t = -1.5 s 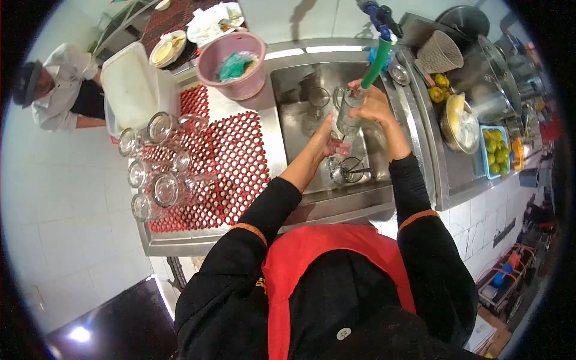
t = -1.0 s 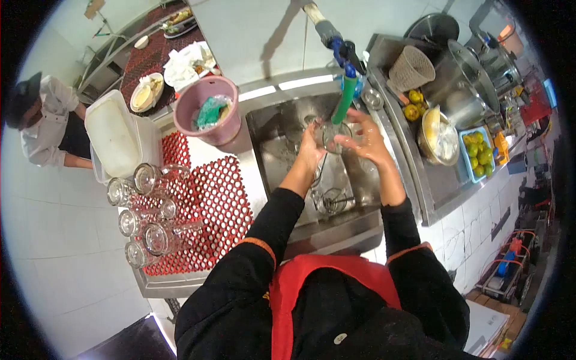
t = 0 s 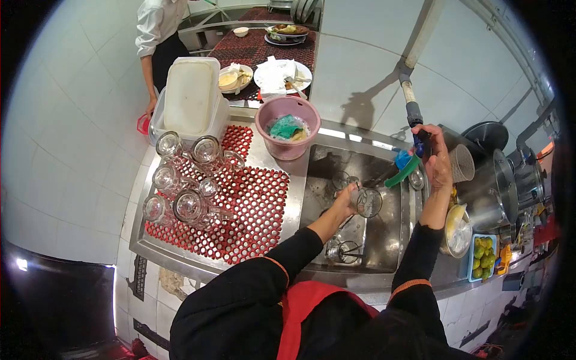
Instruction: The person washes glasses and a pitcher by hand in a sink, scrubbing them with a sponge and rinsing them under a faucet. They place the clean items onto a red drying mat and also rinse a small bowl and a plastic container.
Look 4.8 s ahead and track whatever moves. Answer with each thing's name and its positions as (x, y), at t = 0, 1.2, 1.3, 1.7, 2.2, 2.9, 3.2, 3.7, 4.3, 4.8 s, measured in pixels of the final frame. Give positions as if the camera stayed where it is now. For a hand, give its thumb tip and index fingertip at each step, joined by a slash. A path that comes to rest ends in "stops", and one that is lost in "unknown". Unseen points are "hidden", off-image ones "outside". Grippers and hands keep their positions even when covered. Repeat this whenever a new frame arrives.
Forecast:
clear glass mug: (364, 201) (363, 206) (364, 206) (364, 209) (364, 208) (372, 194) (372, 190) (367, 198) (363, 196) (343, 191)
left hand: (355, 182)/(360, 188) (353, 189)/(358, 193) (353, 190)/(357, 194) (356, 194)/(348, 198) (354, 194)/(355, 198) (368, 181)/(371, 183) (373, 177)/(378, 179) (357, 179)/(365, 179) (363, 175)/(367, 177) (353, 180)/(341, 170)
right hand: (434, 159)/(424, 124) (385, 198)/(385, 198) (385, 199)/(384, 200) (386, 202)/(385, 203) (385, 202)/(384, 202) (380, 202)/(377, 199) (370, 191)/(370, 186) (402, 153)/(397, 169) (386, 192)/(374, 191) (357, 197)/(346, 199)

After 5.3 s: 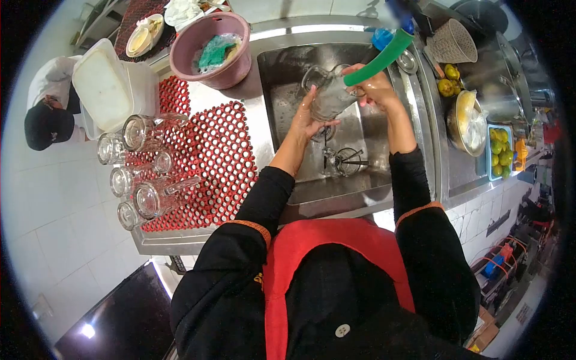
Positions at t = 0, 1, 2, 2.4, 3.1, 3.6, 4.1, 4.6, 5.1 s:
clear glass mug: (334, 95) (183, 141) (172, 149) stops
clear glass mug: hidden (315, 88) (302, 115) (324, 99) (320, 85) (330, 97) (325, 94) (304, 112) (209, 215)
left hand: (309, 85)/(328, 89) (200, 146)/(185, 127) (311, 133)/(291, 107) (306, 92)/(318, 94) (302, 66)/(302, 65) (302, 65)/(334, 68) (302, 88)/(312, 89) (295, 120)/(277, 95) (213, 228)/(193, 204)
right hand: (355, 82)/(347, 74) (312, 100)/(313, 99) (344, 92)/(327, 102) (332, 104)/(330, 103) (342, 78)/(336, 80) (340, 90)/(331, 76) (361, 74)/(345, 75) (321, 104)/(312, 101) (331, 151)/(332, 130)

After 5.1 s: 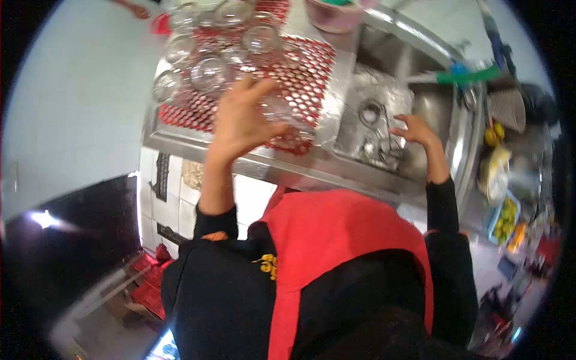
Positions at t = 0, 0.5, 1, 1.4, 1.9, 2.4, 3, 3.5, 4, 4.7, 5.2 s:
clear glass mug: (277, 112) (232, 109) (230, 114) stops
bunch of metal spoons: (371, 147) (371, 147) (371, 147) (371, 147) (382, 141) (384, 142) (382, 137) (375, 148) (387, 163) (402, 92) (399, 87)
left hand: (280, 124)/(278, 87) (252, 109)/(233, 86) (315, 110)/(307, 84) (368, 125)/(371, 111) (393, 137)/(387, 129) (388, 143)/(385, 136) (384, 145)/(382, 139) outside unknown
right hand: (391, 129)/(395, 115) (384, 160)/(402, 155) (386, 168)/(384, 154) (377, 166)/(382, 152) (389, 154)/(387, 142) (389, 148)/(391, 139) (379, 141)/(382, 130) (388, 168)/(388, 165) (400, 169)/(399, 167) (404, 121)/(412, 113) (407, 68)/(418, 62)

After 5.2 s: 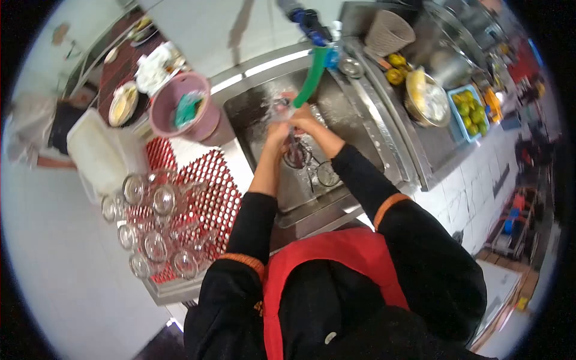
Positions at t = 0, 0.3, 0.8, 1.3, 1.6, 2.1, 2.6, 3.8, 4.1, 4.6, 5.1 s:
clear glass mug: (328, 174) (328, 174) (328, 174) (328, 174) (328, 174) (328, 174) (328, 174) (328, 174) (328, 174) (300, 151) (287, 123)
bunch of metal spoons: (288, 126) (285, 142) (293, 144) (283, 136) (280, 134) (277, 132) (283, 137) (317, 105) (353, 73) (401, 33) (406, 32)
left hand: (290, 116)/(295, 118) (284, 123)/(286, 123) (286, 122)/(292, 123) (301, 134)/(299, 130) (297, 128)/(295, 106) (278, 123)/(284, 126) (276, 120)/(288, 124) (318, 144)/(307, 129) (334, 175)/(319, 154) (294, 150)/(292, 155) (283, 114)/(278, 107)
right hand: (275, 113)/(281, 95) (275, 119)/(277, 118) (282, 109)/(284, 108) (280, 119)/(278, 114) (279, 117)/(279, 111) (279, 121)/(275, 105) (273, 112)/(284, 108) (338, 82)/(328, 73) (438, 12)/(435, 5) (404, 23)/(401, 19) (304, 117)/(300, 113)

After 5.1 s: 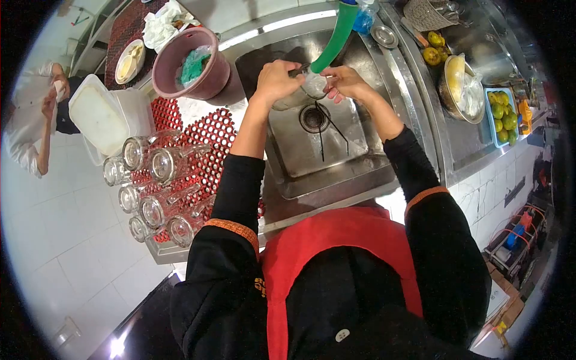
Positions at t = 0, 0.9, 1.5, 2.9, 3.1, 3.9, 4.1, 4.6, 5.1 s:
clear glass mug: (304, 87) (306, 97) (305, 88) (292, 84) (297, 87) (306, 84) (308, 79) (306, 80) (306, 84)
left hand: (300, 77)/(296, 69) (297, 97)/(297, 81) (280, 74)/(298, 72) (279, 69)/(286, 69) (288, 71)/(262, 61) (285, 71)/(300, 71) (285, 65)/(299, 66) (281, 64)/(293, 61) (289, 67)/(314, 67)
right hand: (324, 82)/(321, 77) (319, 92)/(314, 87) (315, 80)/(314, 75) (321, 94)/(317, 93) (307, 95)/(300, 95) (327, 88)/(325, 75) (327, 90)/(328, 84) (307, 71)/(304, 72) (290, 84)/(288, 73)

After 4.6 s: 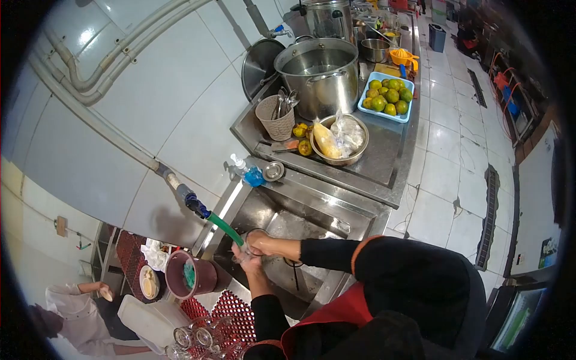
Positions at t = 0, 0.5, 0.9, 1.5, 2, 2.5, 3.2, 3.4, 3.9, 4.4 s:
clear glass mug: (251, 245) (252, 248) (253, 259) (260, 236) (245, 254) (245, 266) (221, 317) (219, 333) (220, 337) (221, 339)
left hand: (234, 245)/(240, 237) (236, 246)/(249, 234) (238, 249)/(244, 237) (247, 243)/(261, 235) (235, 263)/(247, 251) (232, 266)/(237, 263) (225, 309)/(203, 304) (228, 328)/(208, 320) (241, 341)/(211, 322) (243, 335)/(210, 320)
right hand: (246, 241)/(245, 242) (246, 253)/(242, 247) (246, 230)/(242, 228) (250, 219)/(252, 221) (242, 235)/(238, 232) (254, 235)/(249, 241) (258, 249)/(260, 251) (249, 240)/(247, 244) (197, 212)/(196, 208) (199, 188)/(197, 181)

